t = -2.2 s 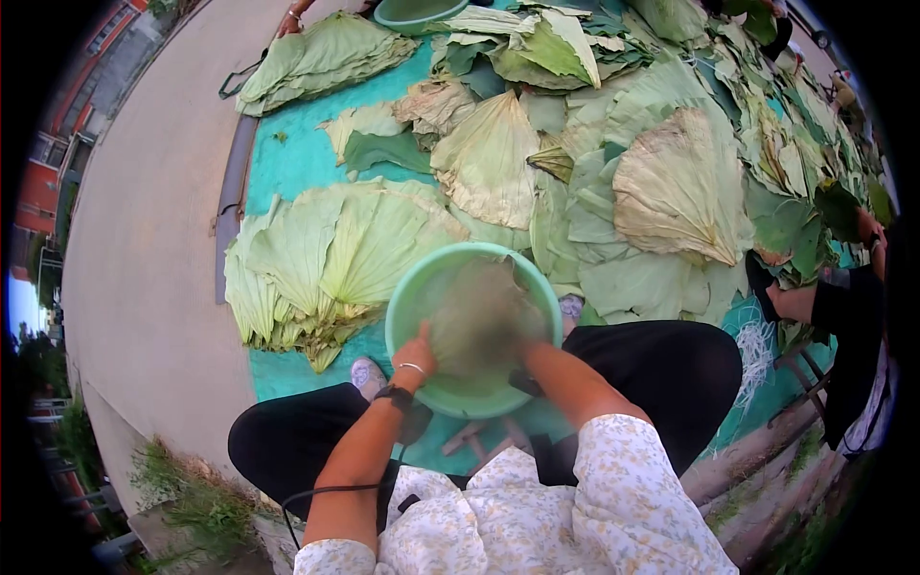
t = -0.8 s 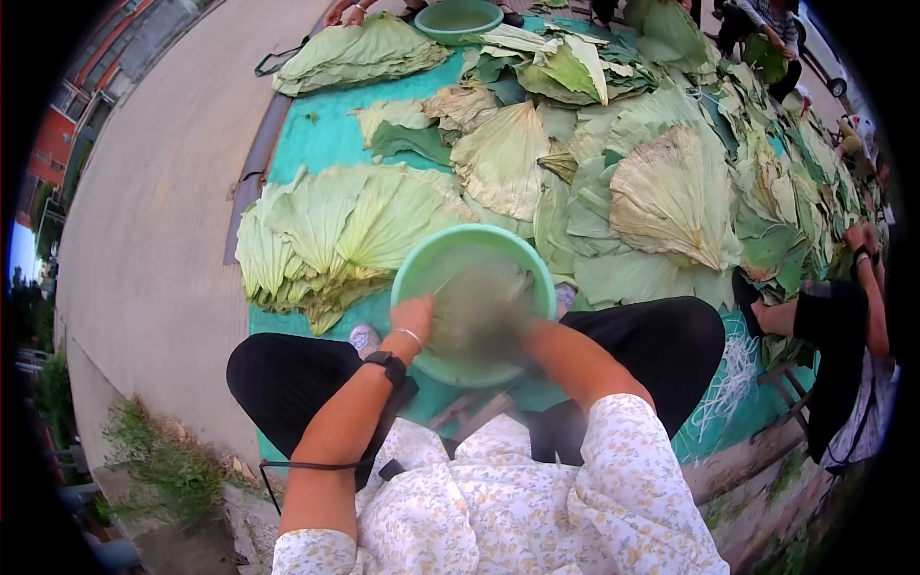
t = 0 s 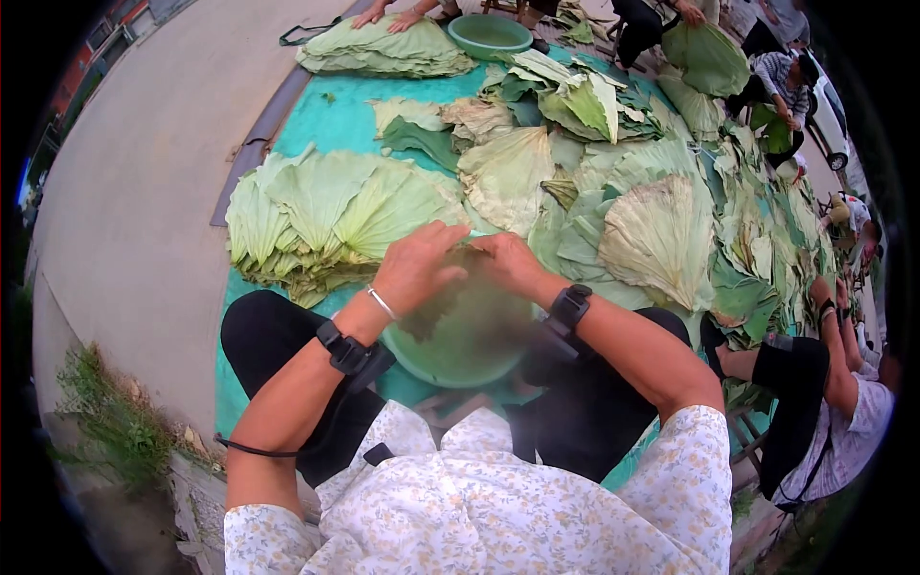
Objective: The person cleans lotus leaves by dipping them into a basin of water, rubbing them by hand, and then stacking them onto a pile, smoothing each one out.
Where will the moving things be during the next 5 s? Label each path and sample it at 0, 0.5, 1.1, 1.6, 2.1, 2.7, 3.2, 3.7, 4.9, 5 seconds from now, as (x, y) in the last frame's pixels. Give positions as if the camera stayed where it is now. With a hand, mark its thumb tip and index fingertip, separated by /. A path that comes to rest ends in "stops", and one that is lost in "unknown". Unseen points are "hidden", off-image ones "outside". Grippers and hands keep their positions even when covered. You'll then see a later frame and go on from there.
large tan-brown lotus leaf: (460, 287) (468, 273) (462, 264) (467, 266) (459, 273) (444, 265) (461, 254) (451, 247) (450, 239) (450, 254)
left hand: (459, 264)/(464, 237) (438, 256)/(439, 243) (431, 249)/(432, 247) (431, 244)/(429, 242) (431, 242)/(428, 241) (424, 233)/(422, 231) (413, 229)/(401, 225) (403, 230)/(393, 234) (392, 228)/(390, 228) (395, 242)/(393, 240)
right hand: (472, 257)/(469, 257) (489, 246)/(482, 241) (490, 246)/(484, 240) (485, 239)/(483, 236) (488, 245)/(484, 244) (502, 257)/(494, 249) (504, 240)/(499, 241) (508, 232)/(511, 229) (522, 219)/(527, 219) (522, 218)/(526, 219)

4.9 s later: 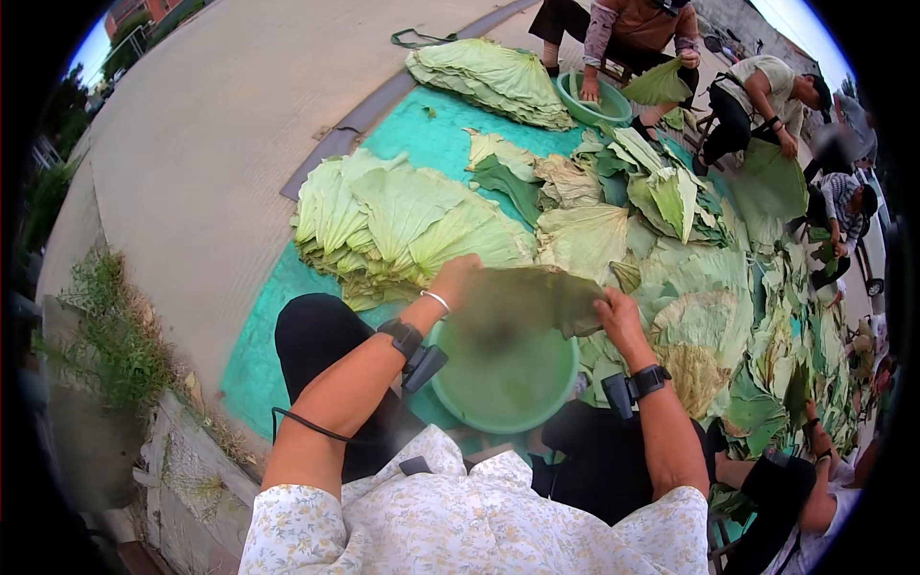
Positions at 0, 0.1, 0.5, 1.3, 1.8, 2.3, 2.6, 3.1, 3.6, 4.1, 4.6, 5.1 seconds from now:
large tan-brown lotus leaf: (529, 299) (523, 311) (497, 244) (362, 179) (368, 199) (372, 197) (372, 197) (374, 189) (374, 183) (370, 185) (375, 190) (376, 196)
left hand: (480, 271)/(477, 270) (474, 283)/(471, 280) (466, 215)/(465, 208) (313, 177)/(318, 166) (322, 202)/(328, 195) (339, 205)/(335, 207) (353, 205)/(333, 200) (374, 209)/(360, 193) (371, 198)/(356, 184) unknown
right hand: (597, 300)/(601, 301) (596, 298)/(600, 300) (585, 274)/(580, 271) (405, 185)/(396, 172) (405, 209)/(397, 200) (404, 217)/(397, 207) (402, 217)/(395, 207) (406, 208)/(398, 197) (398, 193)/(392, 182) (400, 183)/(399, 165) (384, 203)/(391, 185) (499, 275)/(501, 268)

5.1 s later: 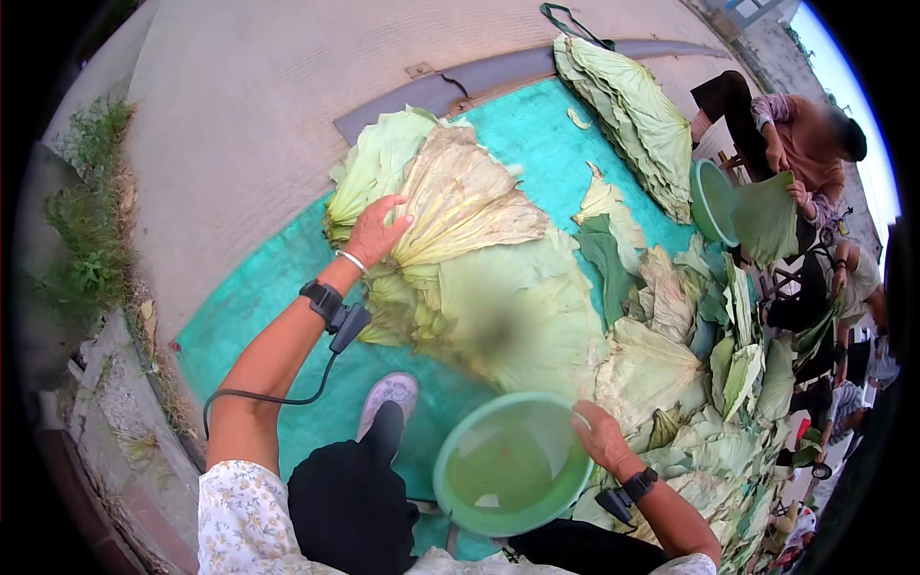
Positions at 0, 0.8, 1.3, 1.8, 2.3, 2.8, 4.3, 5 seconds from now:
small wooden folding stool: (448, 532) hidden hidden (467, 547) (461, 543) (453, 545) hidden hidden
left hand: (410, 220)/(404, 198) (571, 455)/(584, 416) (469, 554)/(477, 539) (468, 565)/(451, 556) (466, 569)/(454, 571) outside (560, 554)/(575, 532) (563, 563)/(579, 543)
right hand: (574, 418)/(577, 403) (634, 567)/(643, 548) (709, 551)/(707, 537) (694, 568)/(703, 553) (709, 544)/(714, 519) (706, 548)/(713, 527) outside (626, 566)/(631, 564)

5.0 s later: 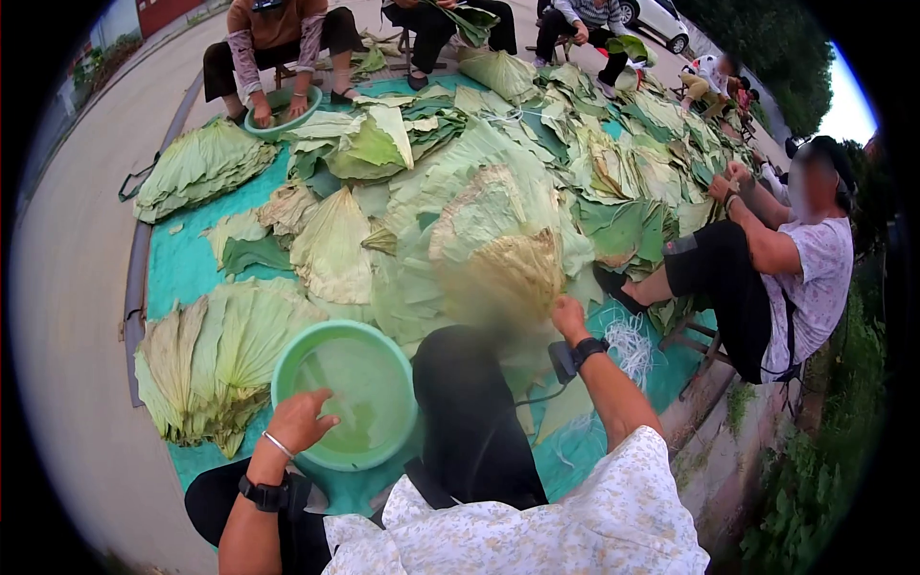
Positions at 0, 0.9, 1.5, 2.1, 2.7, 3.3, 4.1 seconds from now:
small yellow speckled lotus leaf: (506, 280) (469, 258) (287, 292) (332, 385) (341, 397) (340, 403) (359, 413)
left hand: (337, 420)/(329, 396) (339, 410)/(334, 388) (315, 366)/(286, 328) (324, 395)/(326, 388) (356, 426)/(356, 412) (359, 433)/(357, 429) (337, 406)/(329, 409)
right hand: (550, 308)/(556, 300) (523, 262)/(519, 258) (329, 313)/(323, 308) (362, 404)/(356, 389) (383, 417)/(386, 413) (366, 420)/(373, 417) (347, 375)/(349, 369)

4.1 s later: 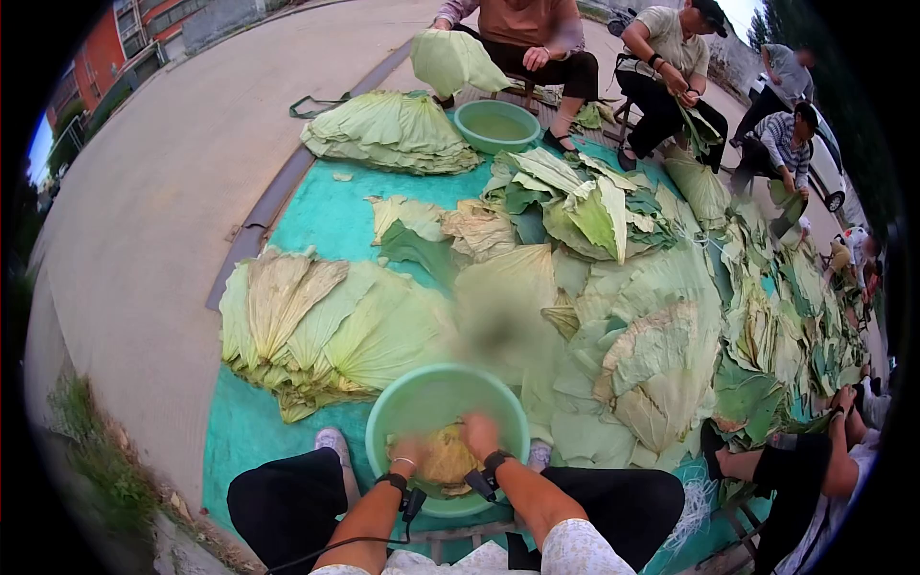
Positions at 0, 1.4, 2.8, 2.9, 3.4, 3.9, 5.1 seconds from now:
small yellow speckled lotus leaf: (446, 459) (460, 468) (458, 462) (457, 463) (461, 463) (468, 461) (433, 359)
left hand: (431, 443)/(419, 439) (427, 436)/(424, 433) (430, 436)/(427, 437) (430, 434)/(429, 437) (438, 442)/(430, 440) (431, 439)/(431, 437) (394, 328)/(396, 322)
right hand: (460, 424)/(465, 419) (477, 469)/(469, 459) (489, 442)/(486, 432) (487, 441)/(484, 431) (488, 444)/(484, 432) (485, 434)/(483, 422) (460, 319)/(453, 305)

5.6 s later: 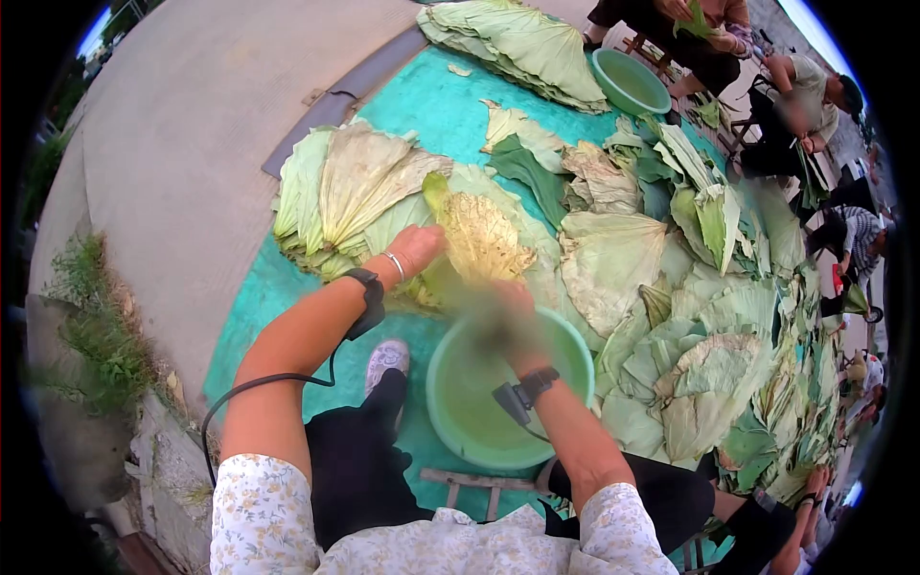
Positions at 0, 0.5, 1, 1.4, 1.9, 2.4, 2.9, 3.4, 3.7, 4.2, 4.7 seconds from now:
small yellow speckled lotus leaf: (480, 237) (468, 236) (470, 235) (466, 239) (472, 243) (471, 237) (478, 237) (467, 241) stops
left hand: (437, 247)/(439, 245) (419, 242)/(429, 237) (437, 266)/(428, 239) (439, 285)/(437, 235) (440, 289)/(445, 244) (440, 291)/(445, 244) (437, 292)/(440, 251) (441, 293)/(444, 246) (442, 296)/(448, 247) (431, 278)/(436, 239) (607, 404)/(622, 347)
right hand: (492, 297)/(488, 290) (442, 298)/(445, 299) (435, 300)/(435, 292) (493, 267)/(497, 252) (537, 276)/(539, 277) (531, 265)/(537, 253) (422, 220)/(424, 197) (495, 278)/(496, 265) (525, 286)/(525, 270) (723, 334)/(722, 321) (703, 450)/(706, 450)

